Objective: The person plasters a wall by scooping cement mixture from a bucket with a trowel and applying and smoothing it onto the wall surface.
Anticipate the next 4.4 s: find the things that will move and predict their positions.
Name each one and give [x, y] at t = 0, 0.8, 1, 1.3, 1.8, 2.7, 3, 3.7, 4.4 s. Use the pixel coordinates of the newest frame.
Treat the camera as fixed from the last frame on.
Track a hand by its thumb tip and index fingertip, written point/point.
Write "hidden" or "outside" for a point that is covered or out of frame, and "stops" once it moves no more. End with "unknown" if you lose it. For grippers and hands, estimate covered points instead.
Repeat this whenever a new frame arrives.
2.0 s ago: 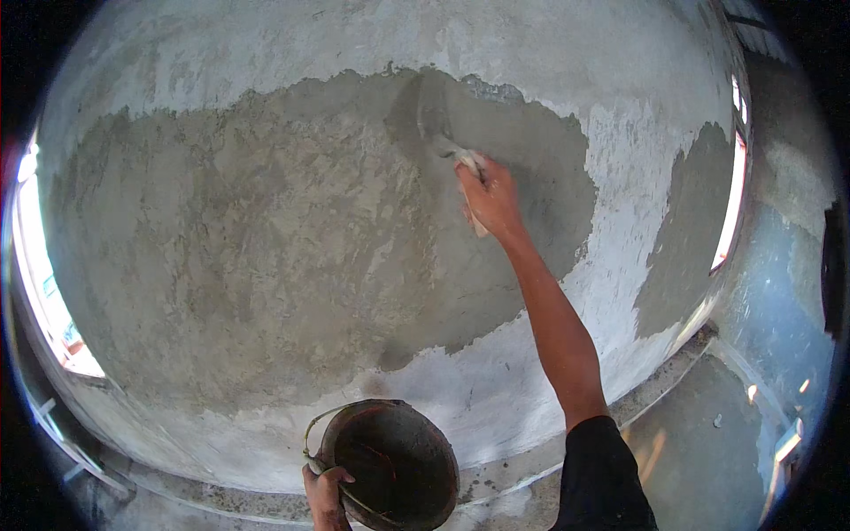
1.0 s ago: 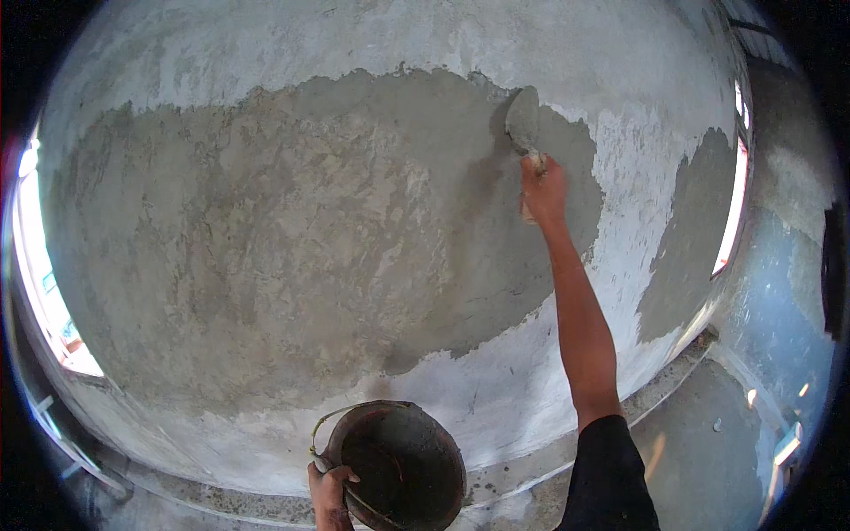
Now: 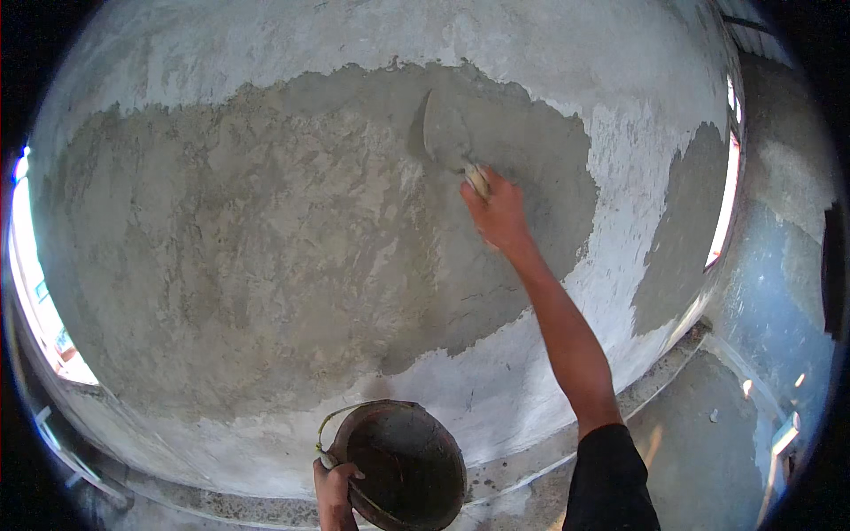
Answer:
pointed trowel with wooden handle: [457, 151] [446, 142] [526, 140] [446, 148] [496, 149] [480, 178] [520, 135] [508, 147] [582, 197]
cement bucket with yellow handle: [400, 466] [390, 466] [396, 465] [400, 468] [409, 466] [418, 468] [417, 469] [418, 465] [457, 456]
left hand: [355, 473]/[339, 455] [347, 477]/[330, 461] [351, 475]/[333, 460] [357, 474]/[343, 461] [368, 473]/[351, 461] [377, 473]/[358, 461] [376, 477]/[361, 463] [373, 469]/[356, 457] [415, 466]/[394, 455]
right hand: [467, 186]/[480, 173] [460, 172]/[464, 175] [522, 162]/[524, 167] [458, 175]/[468, 173] [490, 178]/[502, 179] [485, 211]/[489, 212] [518, 160]/[525, 166] [518, 172]/[526, 170] [589, 215]/[592, 215]

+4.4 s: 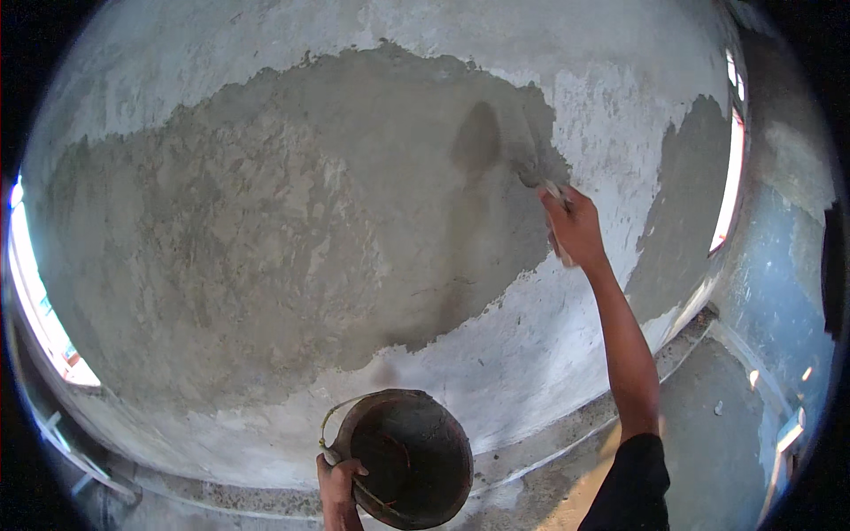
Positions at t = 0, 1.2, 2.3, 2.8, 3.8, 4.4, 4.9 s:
pointed trowel with wooden handle: [537, 175] [428, 490] [366, 513] [454, 487] [541, 132] [469, 124] [485, 123]
cement bucket with yellow handle: [404, 459] [391, 473] [368, 516] [393, 476] [445, 413] [402, 425] [406, 434]
left hand: [356, 467]/[341, 453] [345, 494]/[337, 463] [306, 522]/[300, 487] [337, 479]/[331, 460] [391, 425]/[375, 409] [351, 434]/[335, 416] [354, 444]/[341, 425]
right hand: [545, 197]/[553, 195] [441, 498]/[441, 509] [370, 525]/[366, 525] [478, 521]/[470, 510] [548, 153]/[544, 154] [486, 148]/[495, 149] [486, 160]/[502, 156]

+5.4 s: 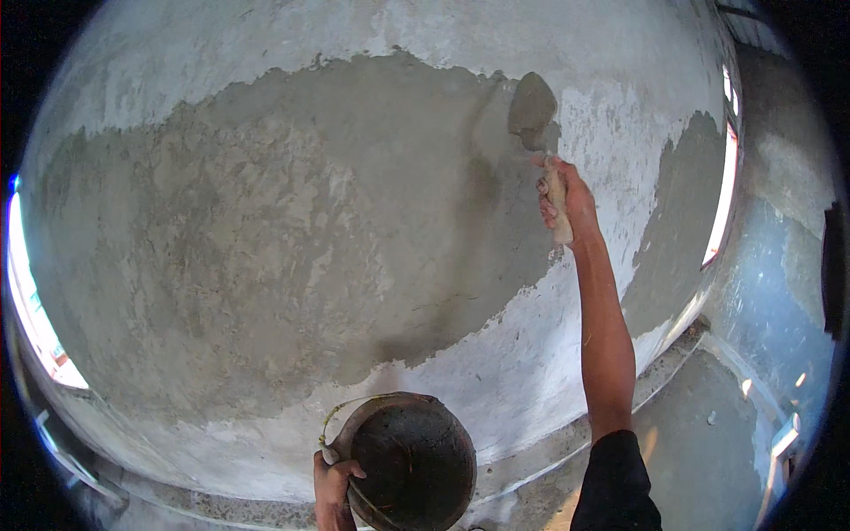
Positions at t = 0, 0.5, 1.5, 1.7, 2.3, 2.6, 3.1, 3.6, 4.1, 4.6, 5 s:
pointed trowel with wooden handle: [541, 143] [505, 133] [473, 131] [495, 125] [538, 148] [470, 123] [481, 124] [484, 163] [453, 105] [514, 120] [418, 153]
cement bucket with yellow handle: [406, 462] [396, 458] [411, 456] [418, 458] [427, 463] [421, 467] [421, 462] [407, 464] [406, 468] [403, 470] [411, 462]
left hand: [357, 470]/[341, 453] [351, 469]/[337, 452] [358, 466]/[344, 446] [366, 467]/[351, 447] [378, 470]/[365, 452] [373, 476]/[357, 458] [368, 470]/[354, 454] [367, 475]/[350, 459] [359, 480]/[344, 464] [355, 485]/[338, 467] [369, 477]/[351, 459]
right hand: [560, 162]/[537, 169] [506, 166]/[520, 158] [482, 159]/[489, 169] [502, 154]/[512, 155] [537, 170]/[542, 178] [476, 145]/[486, 149] [488, 145]/[492, 153] [494, 189]/[506, 186] [454, 127]/[466, 133] [509, 136]/[518, 147] [439, 173]/[454, 189]

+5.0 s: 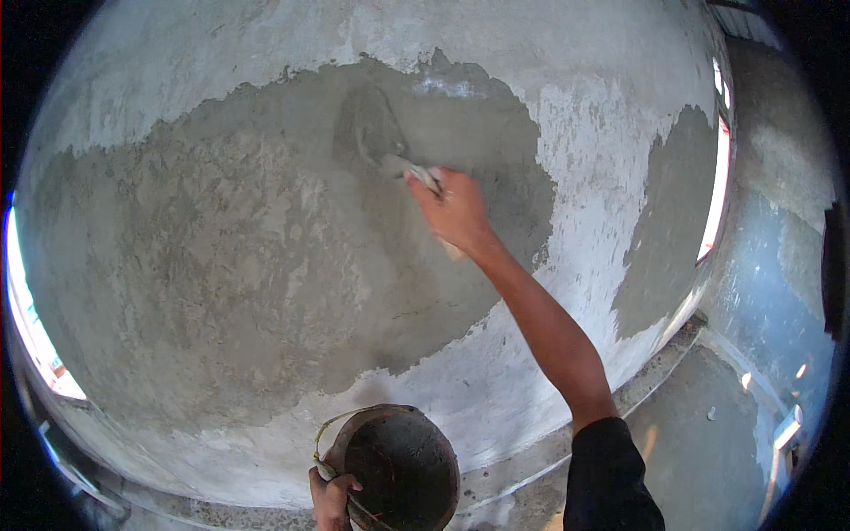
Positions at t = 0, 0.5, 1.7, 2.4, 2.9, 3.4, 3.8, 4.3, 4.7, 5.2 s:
pointed trowel with wooden handle: [392, 159] [470, 118] [544, 156] [552, 170] [455, 418] [448, 485] [524, 477] [545, 474] [545, 476] [521, 490]
cement bucket with yellow handle: [394, 469] [435, 454] [451, 450] [431, 469] [400, 474] [419, 485] [468, 476] [539, 468] [552, 462] [554, 464]
left hand: [352, 482]/[335, 465] [388, 469]/[371, 451] [411, 461]/[392, 441] [389, 476]/[373, 462] [364, 487]/[355, 463] [389, 497]/[372, 471] [432, 503]/[414, 497] [508, 496]/[489, 467] [527, 495]/[502, 463] [528, 495]/[505, 457]
right hand: [413, 179]/[429, 194] [485, 136]/[501, 151] [552, 177]/[562, 193] [560, 188]/[568, 213] [485, 452]/[497, 432] [482, 499]/[479, 489] [543, 503]/[542, 498] [558, 486]/[555, 493] [561, 484]/[552, 490] [537, 496]/[524, 498]

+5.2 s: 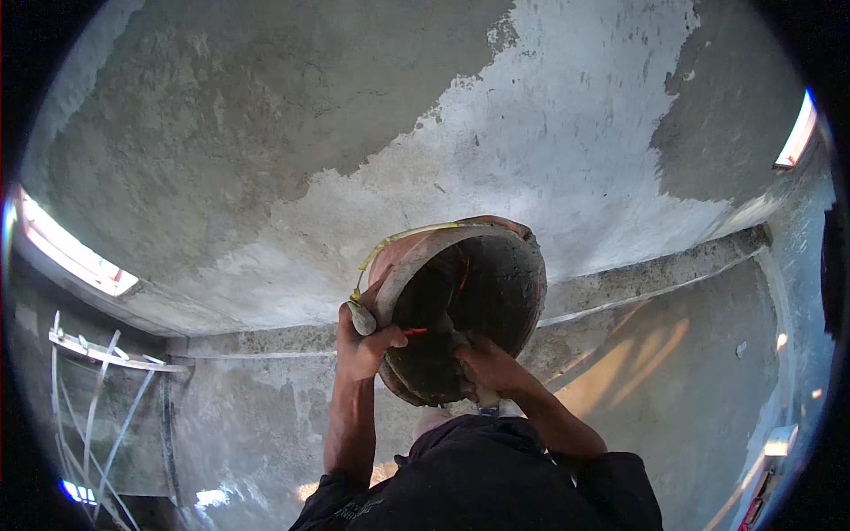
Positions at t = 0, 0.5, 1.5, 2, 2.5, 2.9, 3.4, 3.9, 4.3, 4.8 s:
pointed trowel with wooden handle: [449, 332] [426, 321] [411, 270] [338, 12] outside outside outside outside outside outside
cement bucket with yellow handle: [454, 311] [447, 312] [379, 273] [315, 250] [296, 257] [293, 256] [309, 261] [313, 266] [309, 267] [323, 264]
left hand: [398, 339]/[391, 280] [380, 340]/[372, 288] [316, 283]/[312, 270] [271, 258]/[270, 241] [250, 265]/[251, 252] [250, 264]/[250, 250] [263, 267]/[263, 252] [265, 272]/[266, 257] [265, 275]/[264, 259] [273, 274]/[271, 258]
right hand: [459, 347]/[456, 344] [443, 344]/[436, 343] [433, 328]/[431, 320] [364, 45]/[349, 64] outside outside outside outside outside outside

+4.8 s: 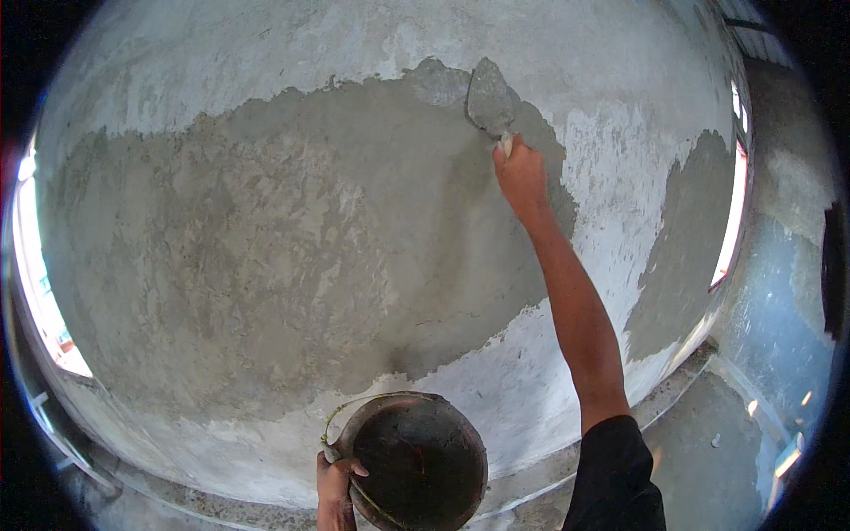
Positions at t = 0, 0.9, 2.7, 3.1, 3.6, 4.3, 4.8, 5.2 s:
pointed trowel with wooden handle: [495, 122] [402, 138] [480, 128] [420, 166] [364, 153] [434, 165] [510, 137] [473, 135]
cement bucket with yellow handle: [416, 461] [407, 467] [409, 472] [409, 465] [407, 452] [406, 461] [421, 462] [434, 457]
left hand: [357, 468]/[343, 451] [355, 476]/[341, 459] [361, 480]/[344, 463] [351, 474]/[337, 459] [343, 465]/[333, 448] [348, 473]/[335, 456] [364, 476]/[348, 459] [377, 474]/[361, 458]
right hand: [497, 151]/[511, 148] [426, 162]/[438, 157] [480, 154]/[493, 166] [436, 185]/[451, 200] [390, 166]/[409, 169] [448, 184]/[463, 195] [512, 155]/[516, 173] [480, 157]/[489, 171]

